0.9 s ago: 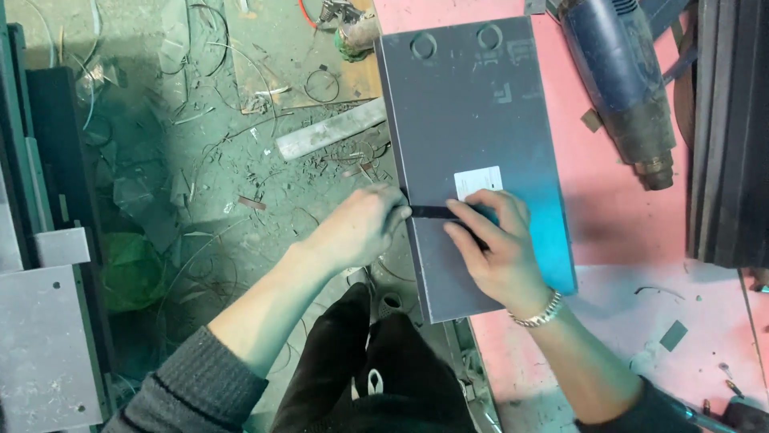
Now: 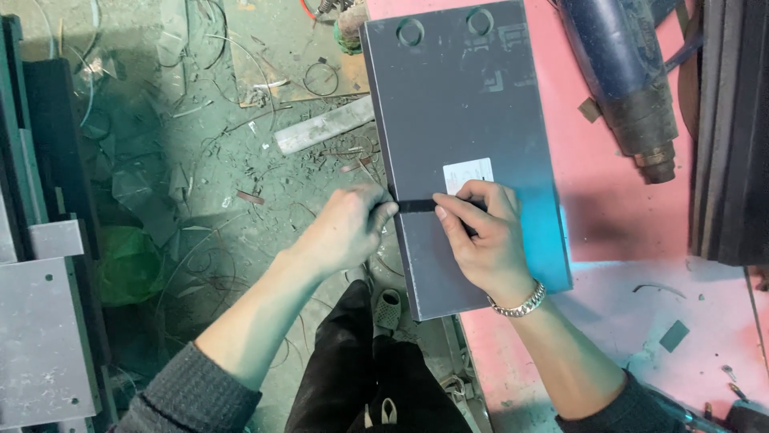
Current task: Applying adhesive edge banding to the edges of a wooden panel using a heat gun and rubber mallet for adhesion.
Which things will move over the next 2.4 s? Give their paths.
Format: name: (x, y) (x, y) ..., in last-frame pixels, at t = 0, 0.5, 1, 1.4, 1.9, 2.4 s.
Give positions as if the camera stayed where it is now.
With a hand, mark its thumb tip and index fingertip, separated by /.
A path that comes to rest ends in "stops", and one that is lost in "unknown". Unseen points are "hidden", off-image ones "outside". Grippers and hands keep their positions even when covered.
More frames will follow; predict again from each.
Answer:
black scraper knife: (413, 206) (416, 234) (425, 241) (418, 233) (425, 241) (428, 250)
left hand: (391, 210)/(384, 220) (401, 247)/(399, 262) (399, 257)/(395, 271) (395, 250)/(414, 237) (403, 258)/(425, 237) (380, 276)/(427, 240)
right hand: (441, 206)/(435, 196) (439, 221)/(435, 217) (478, 206)/(475, 175) (500, 195)/(501, 169) (474, 186)/(474, 154) (480, 187)/(473, 155)

